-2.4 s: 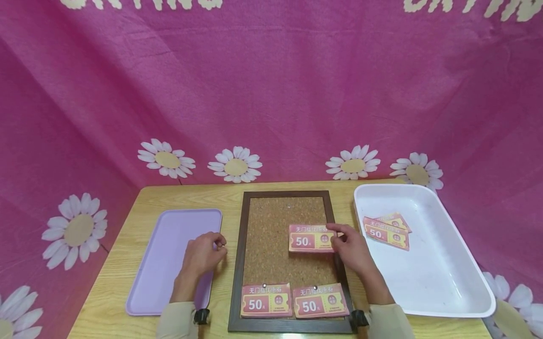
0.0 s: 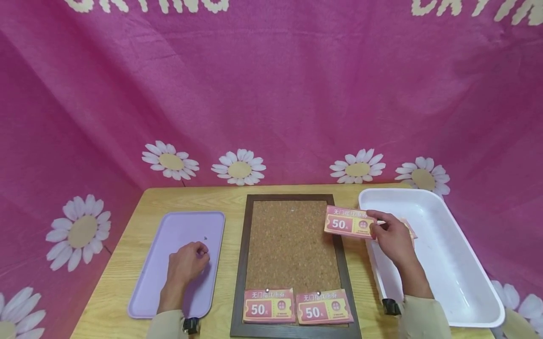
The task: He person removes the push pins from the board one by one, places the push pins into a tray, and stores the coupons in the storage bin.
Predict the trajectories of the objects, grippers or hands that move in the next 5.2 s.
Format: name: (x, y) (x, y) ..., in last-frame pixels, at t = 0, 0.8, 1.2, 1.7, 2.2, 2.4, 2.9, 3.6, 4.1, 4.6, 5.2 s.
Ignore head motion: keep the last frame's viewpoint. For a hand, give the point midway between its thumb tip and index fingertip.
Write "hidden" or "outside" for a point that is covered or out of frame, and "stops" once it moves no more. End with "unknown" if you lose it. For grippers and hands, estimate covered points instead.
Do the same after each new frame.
pink and yellow coupon stack: (350, 222) (366, 220) (373, 219) (383, 219) (394, 220) (397, 220) (392, 228) (390, 233) stops
small metal push pin: (208, 253) (202, 257) (200, 258) (198, 261) (195, 262) (194, 263) (193, 264) (192, 265) (192, 265) (191, 265) hidden
left hand: (212, 250) (208, 253) (207, 254) (205, 256) (202, 257) (201, 258) (200, 260) (199, 261) (199, 261) (198, 260) (202, 257)
right hand: (370, 215) (385, 213) (392, 216) (403, 218) (413, 221) (415, 221) (407, 225) (406, 230) (408, 232) (408, 229) (400, 225)

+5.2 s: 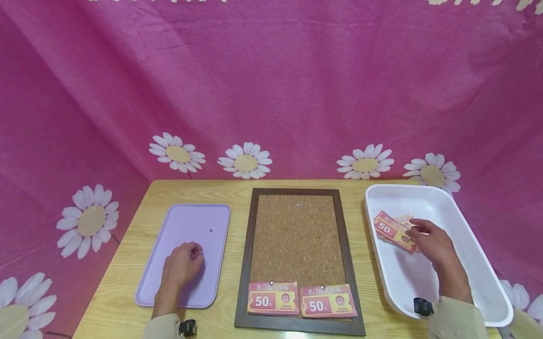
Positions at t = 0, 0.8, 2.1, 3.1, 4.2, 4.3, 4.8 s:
left hand: (207, 250) (211, 248) (224, 251) (237, 259) (250, 265) (250, 265) (255, 267)
right hand: (408, 223) (389, 226) (355, 238) (327, 255) (307, 268) (306, 270) (301, 275)

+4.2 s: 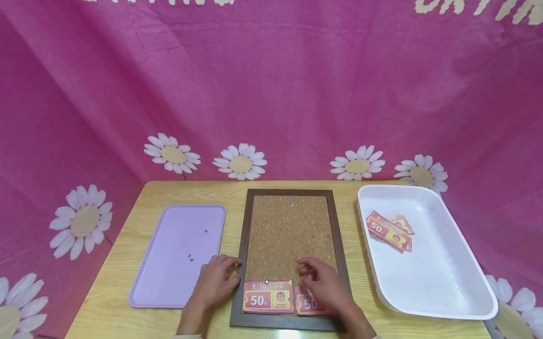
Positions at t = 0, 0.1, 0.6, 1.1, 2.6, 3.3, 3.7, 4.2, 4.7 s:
left hand: (245, 264) (245, 264) (250, 267) (256, 269) (269, 276) stops
right hand: (302, 267) (301, 268) (296, 273) (292, 276) (287, 283) stops

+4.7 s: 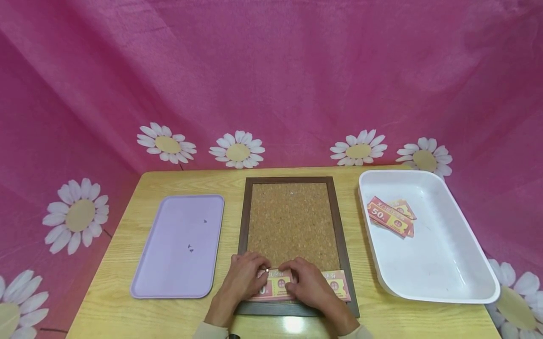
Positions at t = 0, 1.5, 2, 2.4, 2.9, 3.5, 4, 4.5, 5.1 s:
pink and yellow coupon stack: (270, 285) (270, 285) (270, 285) (274, 281) (281, 278) (292, 267) (313, 254) (333, 245) (359, 245)
small metal push pin: (267, 270) (267, 270) (265, 270) (264, 269) (257, 270) (251, 269) (243, 266) (227, 263) (200, 267)
left hand: (272, 266) (270, 265) (269, 265) (268, 265) (262, 266) (256, 265) (248, 263) (231, 260) (205, 263)
right hand: (287, 273) (287, 273) (287, 271) (290, 269) (295, 267) (309, 257) (329, 245) (350, 237) (376, 235)

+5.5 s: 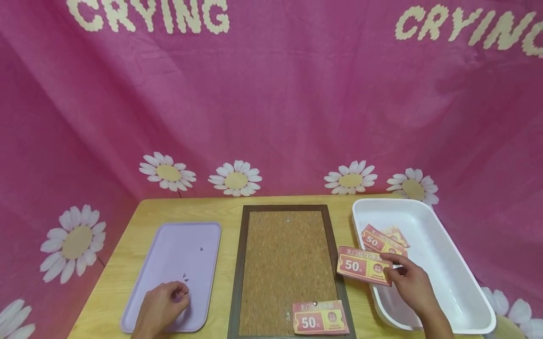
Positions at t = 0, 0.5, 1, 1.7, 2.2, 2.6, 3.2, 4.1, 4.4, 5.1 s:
pink and yellow coupon stack: (365, 266) (374, 259) (380, 248) (385, 239) (392, 233) (387, 232) (385, 241) (385, 252) stops
small metal push pin: (187, 295) (180, 298) (178, 294) (173, 288) (174, 283) (179, 277) (186, 276) (187, 278) (188, 279) hidden
left hand: (194, 289) (187, 292) (185, 288) (180, 282) (182, 277) (186, 272) (192, 269) stops
right hand: (381, 257) (390, 251) (397, 241) (402, 233) (409, 230) (405, 229) (401, 237) (397, 247) (399, 247) (404, 245)

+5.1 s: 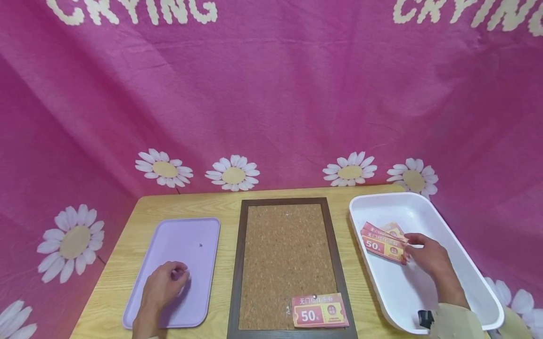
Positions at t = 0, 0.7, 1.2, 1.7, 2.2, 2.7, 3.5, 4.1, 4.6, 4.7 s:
left hand: (194, 266) (201, 267) (210, 267) (218, 270) (225, 273) (231, 279) (240, 284) (248, 284) (255, 287) (256, 287)
right hand: (404, 238) (397, 234) (387, 238) (378, 243) (366, 249) (356, 259) (344, 271) (335, 284) (334, 292) (334, 292)

